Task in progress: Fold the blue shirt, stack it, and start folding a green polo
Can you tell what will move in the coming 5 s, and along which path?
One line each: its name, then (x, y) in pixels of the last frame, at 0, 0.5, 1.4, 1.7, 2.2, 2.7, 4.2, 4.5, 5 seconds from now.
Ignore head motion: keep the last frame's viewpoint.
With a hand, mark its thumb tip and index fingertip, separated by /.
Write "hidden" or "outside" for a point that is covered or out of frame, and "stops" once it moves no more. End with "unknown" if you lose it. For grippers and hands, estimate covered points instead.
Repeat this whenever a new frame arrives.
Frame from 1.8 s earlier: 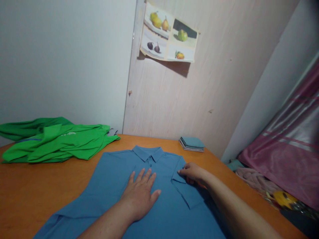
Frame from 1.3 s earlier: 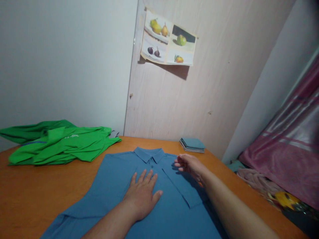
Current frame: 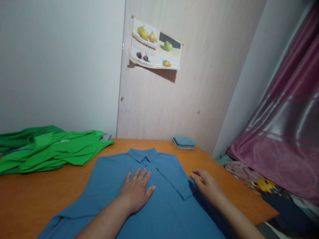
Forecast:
blue polo shirt: (145, 207) (144, 207) (139, 208) (139, 207) (138, 207) (138, 206) (142, 207) stops
right hand: (193, 176)/(191, 173) (173, 179)/(176, 171) (162, 164)/(167, 159) (159, 162)/(162, 157) (159, 157)/(161, 154) (160, 156)/(159, 154) unknown

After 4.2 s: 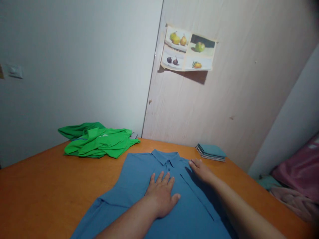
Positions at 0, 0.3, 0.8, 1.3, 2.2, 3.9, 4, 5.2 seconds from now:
blue polo shirt: (160, 209) (160, 209) (160, 209) (160, 209) (164, 208) (164, 200) (164, 200) (172, 207)

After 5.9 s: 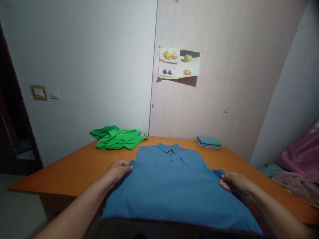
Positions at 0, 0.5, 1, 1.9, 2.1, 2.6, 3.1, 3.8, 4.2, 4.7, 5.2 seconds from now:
blue polo shirt: (175, 186) (174, 180) (172, 163) (169, 158) (169, 158) (169, 161) stops
left hand: (133, 168)/(129, 169) (131, 149)/(129, 152) (133, 135)/(132, 138) (136, 138)/(136, 140) (136, 139)/(136, 140) (161, 148)/(160, 150) (164, 145)/(165, 144) (172, 150)/(165, 147) (171, 151)/(164, 147) (171, 151)/(165, 146) (171, 151)/(167, 147)
right hand: (220, 178)/(224, 177) (221, 162)/(223, 160) (210, 144)/(211, 142) (201, 146)/(202, 145) (200, 147)/(201, 145) (187, 149)/(188, 152) (182, 146)/(181, 144) (172, 151)/(176, 148) (172, 151)/(176, 148) (174, 151)/(179, 148) (170, 152)/(172, 149)

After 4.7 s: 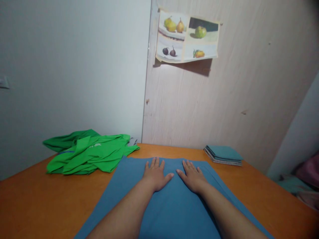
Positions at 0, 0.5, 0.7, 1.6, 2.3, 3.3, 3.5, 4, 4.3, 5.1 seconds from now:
blue polo shirt: (172, 204) (172, 204) (172, 204) (172, 204) (172, 204) (172, 204) (172, 204) (172, 204) (172, 204) (173, 216)
left hand: (174, 174)/(164, 162) (174, 173)/(167, 163) (173, 172)/(163, 161) (172, 172)/(156, 159) (169, 169)/(159, 160) (172, 172)/(158, 159) (172, 171)/(158, 159) (170, 169)/(157, 158) (171, 170)/(166, 162) outside
right hand: (178, 171)/(184, 162) (172, 175)/(174, 166) (174, 173)/(178, 164) (183, 169)/(189, 162) (172, 173)/(175, 165) (175, 174)/(179, 164) (175, 173)/(179, 164) (181, 175)/(184, 164) (225, 184)/(225, 187) outside

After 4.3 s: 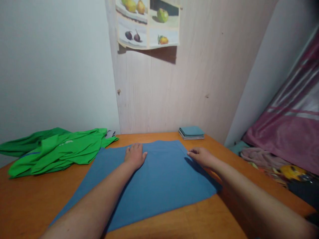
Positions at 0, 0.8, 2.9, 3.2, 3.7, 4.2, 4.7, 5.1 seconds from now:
blue polo shirt: (142, 181) (140, 178) (160, 163) (167, 162) (156, 143) (156, 150) (160, 167) (157, 172)
left hand: (148, 152)/(144, 147) (205, 197)/(206, 189) (142, 78)/(140, 74) (114, 78)/(112, 78) (103, 90)/(102, 90) (100, 150)/(99, 152) (102, 197)/(102, 179) (80, 215)/(88, 200)
right hand: (188, 153)/(189, 156) (216, 182)/(219, 186) (179, 184)/(173, 177) (204, 168)/(199, 161) (187, 122)/(186, 123) (200, 155)/(196, 152) (213, 179)/(203, 172) (221, 189)/(212, 183)

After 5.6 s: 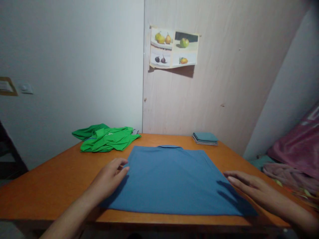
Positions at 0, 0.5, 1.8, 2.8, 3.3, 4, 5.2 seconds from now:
left hand: (130, 169)/(130, 165) (150, 189)/(149, 173) (166, 168)/(163, 159) (167, 170)/(167, 160) (157, 161)/(152, 154) stops
right hand: (230, 180)/(223, 175) (206, 188)/(207, 177) (169, 160)/(171, 151) (162, 156)/(165, 150) (162, 154)/(165, 150) (171, 152)/(177, 149) (183, 146)/(183, 145)

